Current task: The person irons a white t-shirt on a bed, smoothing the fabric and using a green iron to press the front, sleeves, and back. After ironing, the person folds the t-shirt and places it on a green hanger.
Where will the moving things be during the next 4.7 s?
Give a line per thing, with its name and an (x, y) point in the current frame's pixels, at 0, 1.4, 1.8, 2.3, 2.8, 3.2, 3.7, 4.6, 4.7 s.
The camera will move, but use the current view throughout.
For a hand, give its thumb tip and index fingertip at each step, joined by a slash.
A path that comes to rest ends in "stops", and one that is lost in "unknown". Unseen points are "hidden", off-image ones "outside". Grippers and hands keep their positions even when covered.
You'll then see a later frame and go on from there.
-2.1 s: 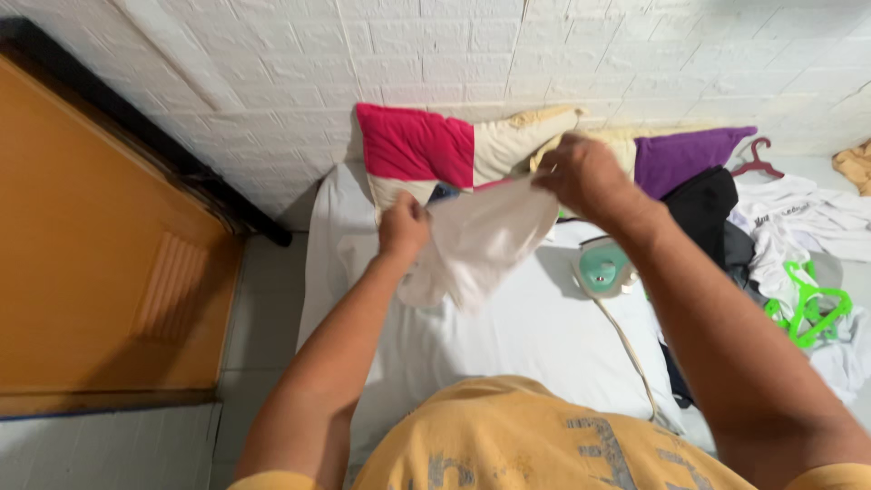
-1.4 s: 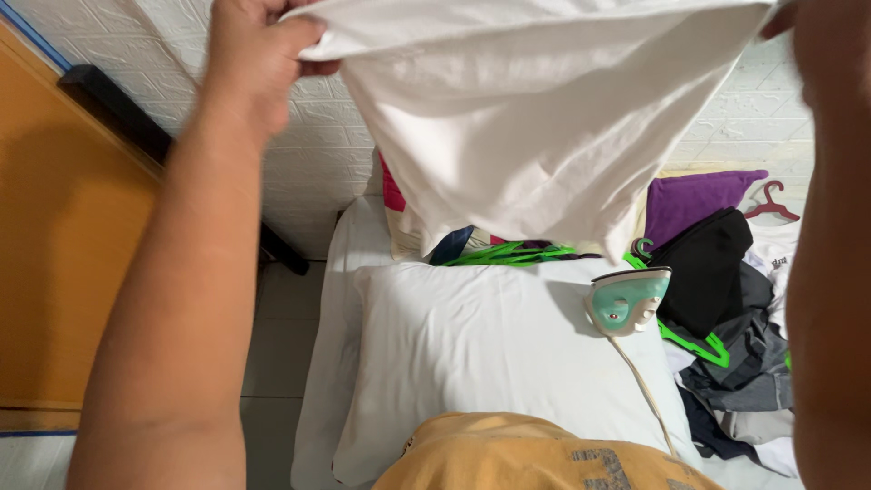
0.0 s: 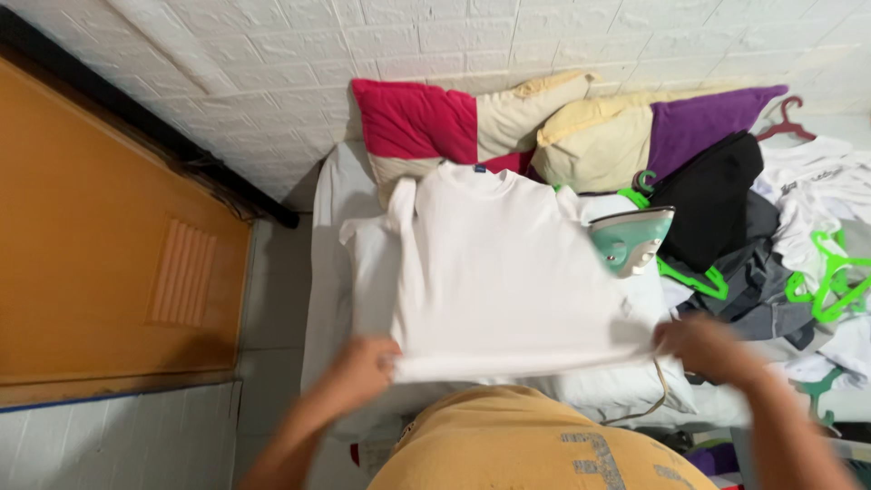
white t-shirt: (504, 279) (485, 300) (475, 297) (475, 275) (470, 284) (481, 288) (488, 299) (503, 298) (503, 293)
green and white iron: (630, 241) (630, 241) (630, 241) (630, 241) (630, 241) (630, 241) (627, 234) (432, 260) (425, 252)
left hand: (391, 364)/(402, 356) (466, 286)/(456, 255) (428, 233)/(430, 213) (385, 256)/(371, 252) (395, 258)/(381, 236) (440, 251)/(428, 226) (406, 243)/(395, 243) (402, 253)/(395, 252) (394, 255)/(389, 255)
right hand: (670, 351)/(652, 343) (503, 274)/(509, 245) (492, 229)/(502, 204) (415, 267)/(414, 240) (460, 254)/(463, 230) (590, 286)/(630, 281) (618, 251)/(634, 249) (436, 261)/(447, 248) (428, 251)/(439, 241)

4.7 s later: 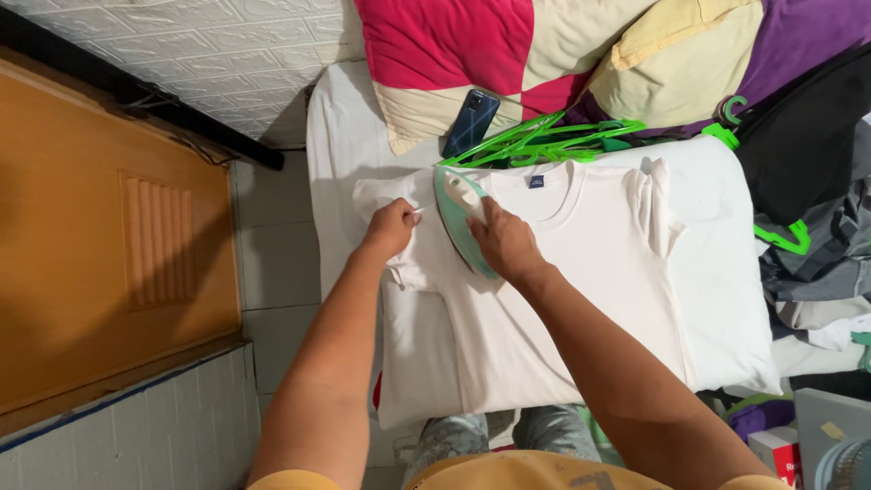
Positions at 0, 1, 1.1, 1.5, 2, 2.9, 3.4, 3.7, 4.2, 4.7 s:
white t-shirt: (574, 275) (561, 273) (557, 283) (571, 293) (566, 294) (543, 289) (566, 287) (573, 282) (598, 264) (598, 276)
green and white iron: (467, 220) (549, 316) (551, 343) (512, 324) (480, 327) (615, 281) (674, 289) (705, 253) (736, 282) (808, 295)
left hand: (418, 216)/(410, 216) (411, 264)/(405, 264) (443, 303)/(434, 320) (466, 299)/(463, 300) (427, 268)/(416, 264) (411, 279)/(412, 280) (419, 275)/(419, 278) (421, 269)/(420, 273) (548, 186)/(551, 165) (591, 186)/(588, 173)
right hand: (474, 224)/(486, 205) (561, 328)/(575, 304) (562, 353)/(577, 331) (518, 319)/(537, 306) (483, 337)/(499, 333) (605, 286)/(625, 289) (640, 301)/(657, 301) (648, 268)/(667, 270) (663, 310)/(684, 301) (737, 320)/(756, 317)

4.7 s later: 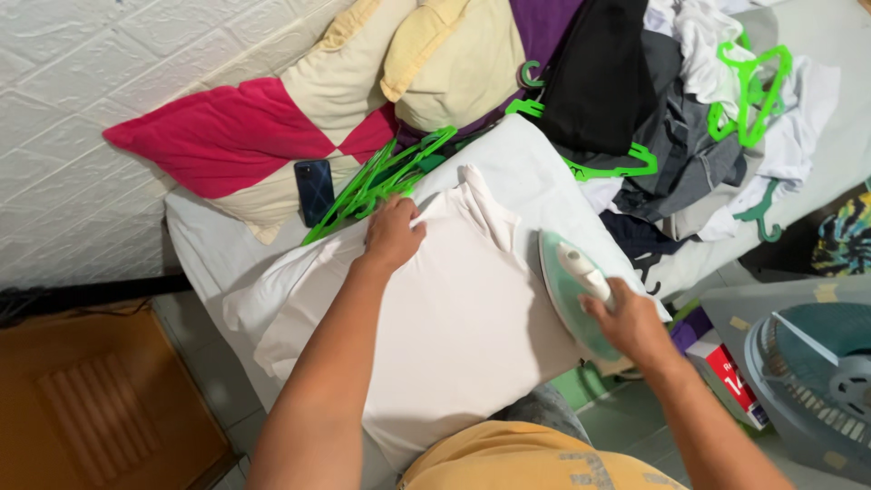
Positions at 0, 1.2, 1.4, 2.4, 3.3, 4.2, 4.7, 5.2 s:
white t-shirt: (442, 320) (417, 356) (425, 355) (446, 350) (521, 459) (370, 331) (377, 325) (364, 321)
green and white iron: (578, 289) (467, 259) (495, 265) (573, 195) (579, 234) (579, 234) (579, 234) (563, 232)
left hand: (421, 226)/(413, 214) (518, 348)/(529, 337) (514, 370)/(531, 362) (414, 293)/(426, 312) outside (343, 463)/(347, 446) (470, 413)/(483, 383) (460, 335)/(463, 325)
right hand: (582, 298)/(602, 283) (477, 268)/(471, 241) (511, 274)/(501, 243) (579, 240)/(579, 204) (477, 271)/(464, 287) (518, 381)/(505, 345) (550, 302)/(549, 282) (563, 272)/(568, 244)

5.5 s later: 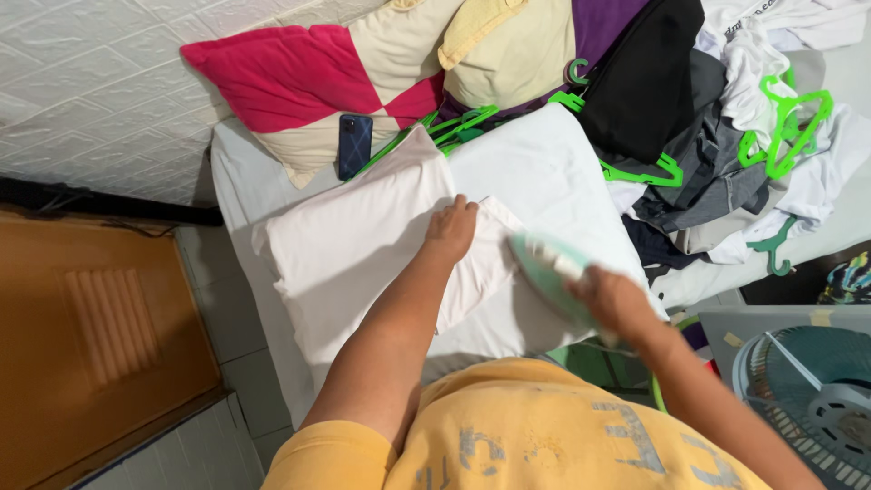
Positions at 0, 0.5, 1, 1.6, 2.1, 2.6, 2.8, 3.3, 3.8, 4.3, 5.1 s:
white t-shirt: (370, 245) (373, 250) (385, 264) (383, 266) (381, 258) (382, 257) (380, 261) (388, 265) (283, 266) (420, 343) (455, 324)
green and white iron: (558, 276) (483, 232) (527, 263) (519, 301) (538, 273) (475, 321) (522, 289) (598, 180) (581, 214) (571, 238) (571, 238)
left hand: (466, 220)/(469, 213) (457, 261)/(455, 246) (453, 338)/(461, 330) (453, 358)/(457, 366) (438, 320)/(426, 323) (406, 341)/(418, 343) (435, 332)/(440, 334) (454, 321)/(449, 325) (311, 332)/(308, 296) (413, 352)/(422, 301) (376, 362)/(384, 347)
right hand: (569, 284)/(591, 284) (489, 231)/(509, 227) (536, 265)/(558, 259) (524, 306)/(545, 304) (550, 274)/(560, 253) (483, 334)/(495, 308) (528, 299)/(539, 275) (595, 213)/(601, 185) (571, 239)/(583, 229) (529, 237)/(508, 226) (555, 299)/(553, 298)

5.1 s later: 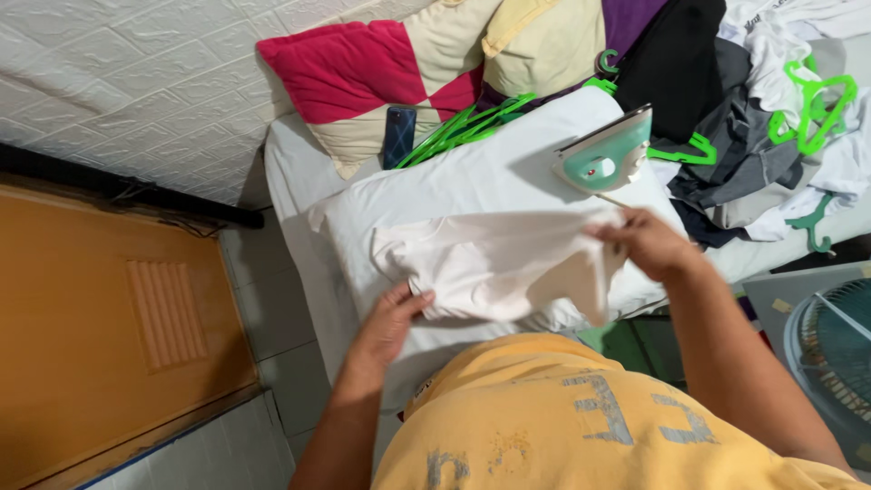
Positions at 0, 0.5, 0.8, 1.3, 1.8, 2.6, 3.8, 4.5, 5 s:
white t-shirt: (497, 265) (545, 199) (482, 85) (481, 230) (495, 247) (495, 237) (486, 228) (481, 229) (474, 228)
green and white iron: (603, 152) (603, 152) (603, 152) (603, 152) (603, 152) (578, 119) (390, 257) (469, 249) (517, 225)
left hand: (427, 294)/(433, 286) (367, 238)/(374, 204) (337, 125)/(322, 92) (441, 322)/(428, 313) (458, 373)/(452, 365) (388, 246)/(404, 245) (353, 216)/(347, 209) (356, 226)/(341, 210) (454, 241)/(436, 209)
right hand: (593, 230)/(590, 234) (708, 125)/(698, 108) (652, 0)/outside (591, 245)/(608, 235) (634, 274)/(644, 269) (609, 160)/(619, 158) (432, 291)/(448, 288) (502, 286)/(521, 286) (539, 266)/(560, 267)

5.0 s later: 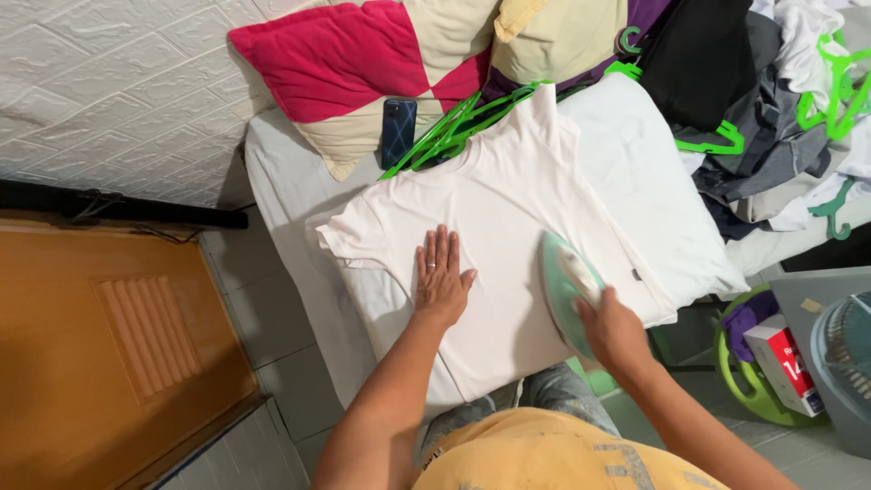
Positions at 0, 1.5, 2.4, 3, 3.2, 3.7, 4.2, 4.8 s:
white t-shirt: (497, 252) (510, 235) (517, 249) (518, 257) (519, 247) (500, 262) (509, 263) (519, 261)
green and white iron: (573, 293) (585, 258) (532, 308) (473, 336) (447, 301) (626, 271) (651, 250) (763, 153)
left hand: (475, 271)/(452, 234) (474, 126)/(471, 97) (375, 256)/(375, 254) (364, 254)/(362, 249) (354, 260)/(358, 256) (422, 292)/(406, 290) (419, 292)/(412, 294) (419, 297)/(412, 295)
right hand: (578, 304)/(602, 302) (581, 279)/(603, 277) (539, 325)/(558, 314) (480, 348)/(493, 331) (453, 318)/(467, 303) (625, 270)/(649, 270) (653, 252)/(675, 238) (713, 192)/(737, 162)

